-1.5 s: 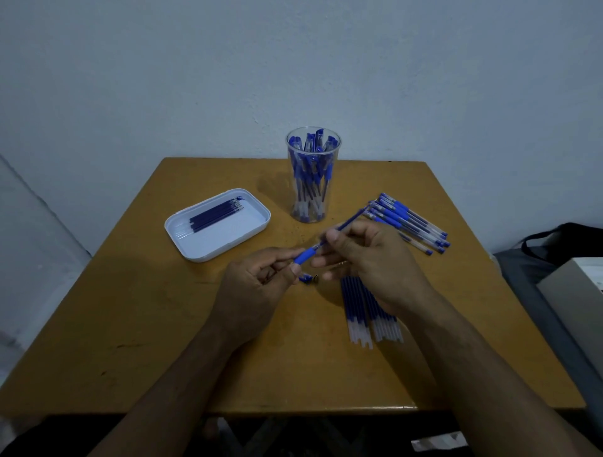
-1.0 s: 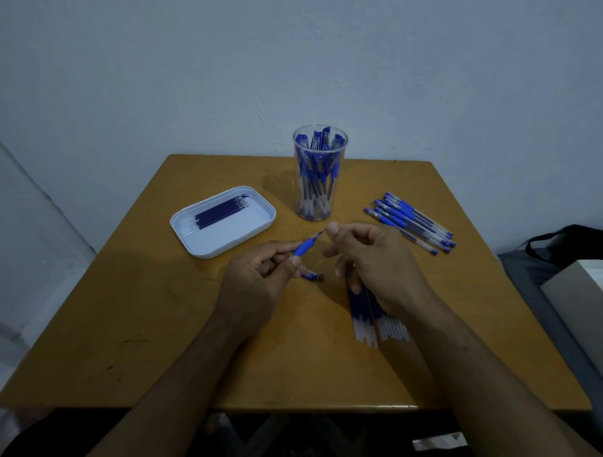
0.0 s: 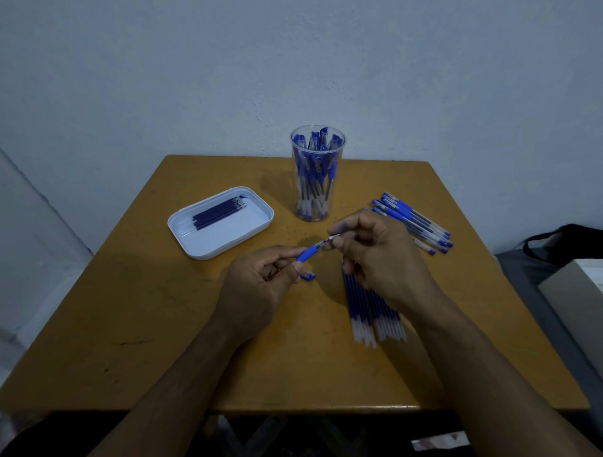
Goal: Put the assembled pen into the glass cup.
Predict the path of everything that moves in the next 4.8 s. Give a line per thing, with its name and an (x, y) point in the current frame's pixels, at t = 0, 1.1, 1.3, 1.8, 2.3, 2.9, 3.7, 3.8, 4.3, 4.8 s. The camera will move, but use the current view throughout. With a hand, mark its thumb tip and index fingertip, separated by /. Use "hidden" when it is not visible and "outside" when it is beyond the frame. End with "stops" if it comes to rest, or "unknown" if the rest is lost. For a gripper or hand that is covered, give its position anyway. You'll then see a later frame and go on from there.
clear pen with blue grip: (301, 258) (302, 263) (302, 262) (300, 262) (266, 240) (295, 254) (303, 258) (302, 258) (335, 209) (337, 99)
blue pen cap: (306, 275) (306, 275) (306, 275) (306, 275) (300, 274) (338, 230) (328, 240) (328, 241) (360, 180) (360, 58)
small metal pen tip: (329, 239) (327, 246) (327, 247) (325, 249) (283, 218) (319, 238) hidden hidden hidden hidden
left hand: (296, 265)/(304, 247) (301, 268)/(308, 249) (300, 268)/(307, 249) (298, 265)/(303, 244) (264, 242)/(264, 228) (293, 260)/(298, 240) (301, 263)/(307, 242) (299, 265)/(307, 243) (304, 261)/(302, 232) (313, 252)/(309, 229)
right hand: (339, 236)/(334, 233) (328, 244)/(325, 242) (330, 227)/(331, 253) (325, 244)/(323, 242) (304, 269)/(303, 261) (348, 225)/(349, 215) (333, 238)/(335, 229) (329, 239)/(333, 228) (350, 187)/(359, 163) (354, 75)/(357, 49)

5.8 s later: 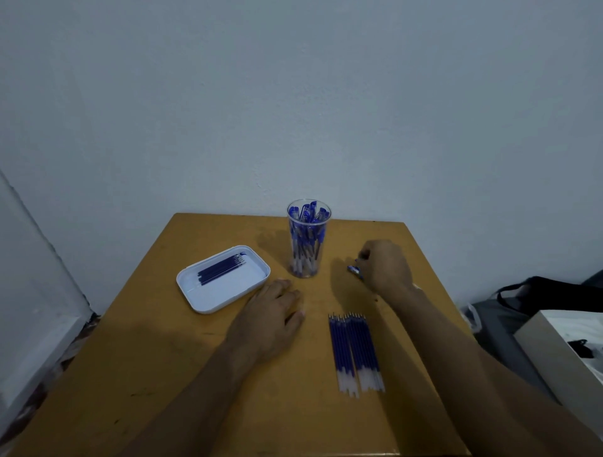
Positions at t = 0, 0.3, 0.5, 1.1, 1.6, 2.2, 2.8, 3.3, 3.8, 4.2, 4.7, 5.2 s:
clear pen with blue grip: (377, 292) (377, 292) (374, 284) (369, 278) (301, 328) (293, 322) (295, 324) (282, 315) (273, 306) (285, 322) (290, 330) (288, 328)
blue pen cap: hidden hidden hidden (352, 268) (324, 297) (313, 306) (314, 310) (322, 296) (304, 319) stops
small metal pen tip: hidden hidden hidden hidden hidden hidden hidden (297, 297) (286, 285) (307, 306) (311, 321) (311, 314)
left hand: (304, 307)/(299, 285) (304, 307)/(300, 285) (305, 306)/(300, 285) (303, 308)/(301, 288) (298, 305)/(303, 313) (298, 322)/(303, 320) (299, 318)/(306, 328) (288, 306)/(295, 316) (276, 302)/(277, 290) (293, 324)/(295, 308) (297, 331)/(300, 316) (295, 328)/(298, 316)
right hand: (365, 258)/(363, 264) (369, 277)/(365, 275) (368, 276)/(366, 272) (360, 270)/(359, 263) (315, 297)/(314, 297) (308, 311)/(305, 305) (309, 309)/(308, 310) (321, 290)/(317, 288) (303, 315)/(301, 309) (322, 297)/(313, 299) (309, 313)/(311, 322) (308, 325)/(303, 306)

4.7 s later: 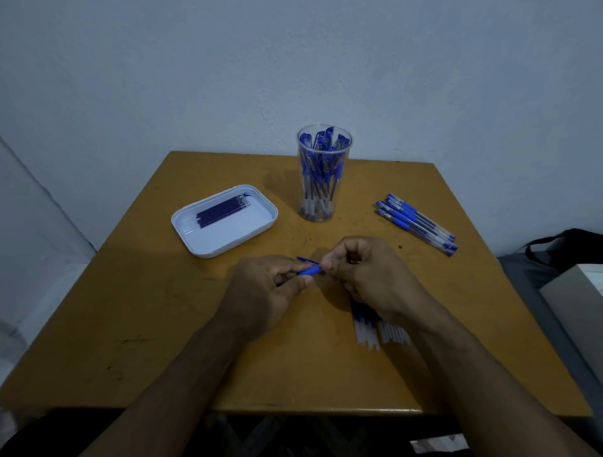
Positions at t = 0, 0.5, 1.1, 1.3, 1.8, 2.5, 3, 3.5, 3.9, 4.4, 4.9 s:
clear pen with blue grip: (301, 273) (299, 271) (299, 271) (299, 270) (280, 248) (298, 257) (296, 258) (296, 257) (296, 257) (296, 257) (243, 234)
small metal pen tip: (326, 267) (326, 259) (326, 257) (325, 258) (316, 281) stops
blue ink refill: hidden hidden hidden hidden (297, 228) (319, 241) (389, 241) (410, 304) (403, 303) (402, 303) hidden
left hand: (309, 278)/(312, 262) (307, 275)/(310, 262) (307, 276)/(310, 262) (307, 275)/(311, 261) (287, 249)/(288, 237) (303, 263)/(307, 245) (301, 262)/(305, 247) (299, 261)/(302, 245) (300, 260)/(303, 245) (300, 260)/(304, 246) (248, 235)/(248, 226)
right hand: (324, 257)/(326, 268) (322, 271)/(316, 249) (324, 255)/(323, 257) (325, 252)/(324, 255) (315, 270)/(316, 267) (322, 246)/(313, 244) (409, 213)/(399, 210) (404, 269)/(399, 271) (401, 270)/(394, 267) (398, 268)/(395, 267) (329, 249)/(333, 238)

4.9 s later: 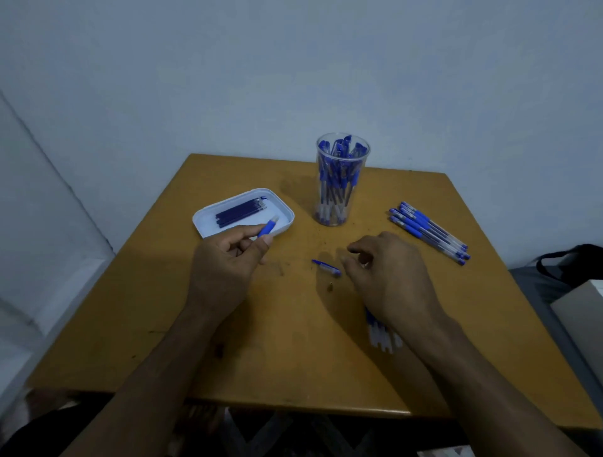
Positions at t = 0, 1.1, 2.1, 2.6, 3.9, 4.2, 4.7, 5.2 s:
clear pen with blue grip: (261, 234) (152, 210) (295, 253) (319, 260) (304, 247) (309, 251) (320, 266) (321, 268)
small metal pen tip: (330, 287) (330, 287) (330, 287) (330, 287) (326, 283) (335, 271) (352, 249) (348, 254)
blue ink refill: hidden (228, 219) (358, 227) (389, 221) (319, 228) (325, 234) (341, 254) hidden
left hand: (266, 235)/(266, 226) (157, 207)/(155, 202) (302, 256)/(308, 245) (324, 264)/(331, 252) (308, 249)/(312, 242) (312, 254)/(316, 245) (324, 271)/(331, 256) (327, 273)/(334, 258)
right hand: (343, 251)/(347, 241) (234, 216)/(229, 218) (350, 237)/(342, 237) (381, 223)/(373, 225) (331, 275)/(325, 270) (329, 277)/(325, 276) (359, 245)/(353, 244) (348, 251)/(345, 256)

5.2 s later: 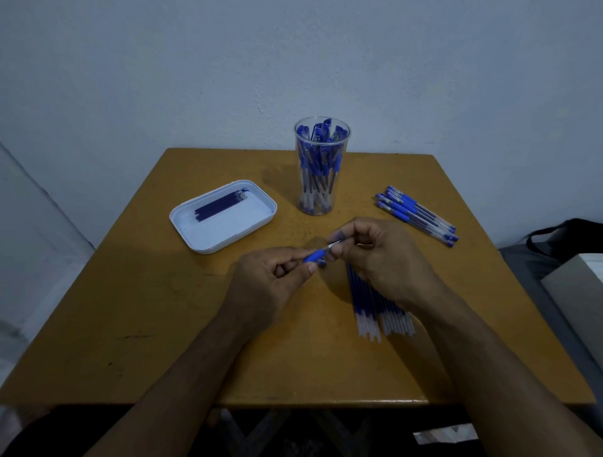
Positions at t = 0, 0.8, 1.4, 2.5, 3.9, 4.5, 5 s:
clear pen with blue grip: (306, 260) (307, 261) (307, 261) (286, 244) (306, 256) (361, 155) (331, 107)
blue pen cap: (320, 263) (320, 263) (320, 263) (318, 246) (336, 236) (425, 98) (350, 31)
small metal pen tip: (334, 244) (333, 249) (332, 250) (307, 220) hidden hidden hidden
left hand: (313, 265)/(320, 249) (312, 266)/(318, 248) (312, 266)/(316, 250) (290, 246)/(292, 227) (308, 263)/(311, 244) (305, 254)/(306, 225) (319, 243)/(315, 221)
right hand: (333, 241)/(331, 246) (331, 239)/(332, 252) (331, 243)/(327, 236) (318, 243)/(317, 241) (330, 240)/(337, 228) (393, 130)/(411, 110) (340, 78)/(345, 53)

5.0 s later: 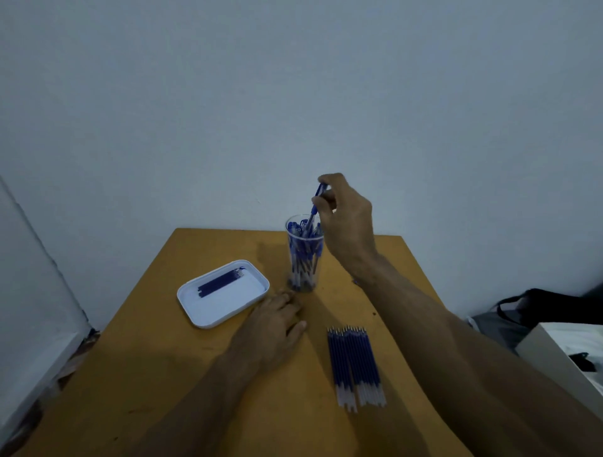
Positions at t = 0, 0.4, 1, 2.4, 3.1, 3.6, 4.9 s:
clear pen with blue grip: (312, 217) (302, 233) hidden hidden hidden hidden hidden
blue pen cap: (320, 190) (306, 212) hidden hidden hidden hidden hidden
clear pen with blue grip: hidden hidden hidden (383, 283) (298, 344) (288, 347) (273, 334)
blue pen cap: hidden hidden hidden (360, 268) (317, 322) (310, 330) (302, 328)
left hand: (304, 318)/(302, 298) (305, 317)/(301, 296) (303, 318)/(300, 297) (306, 318)/(301, 296) (299, 341)/(303, 336) (293, 349)/(299, 345) (275, 336)/(278, 318)
right hand: (318, 199)/(321, 183) (308, 211)/(306, 202) (361, 241)/(355, 241) (367, 275)/(369, 270) (304, 323)/(309, 324) (304, 331)/(303, 332) (306, 337)/(300, 324)

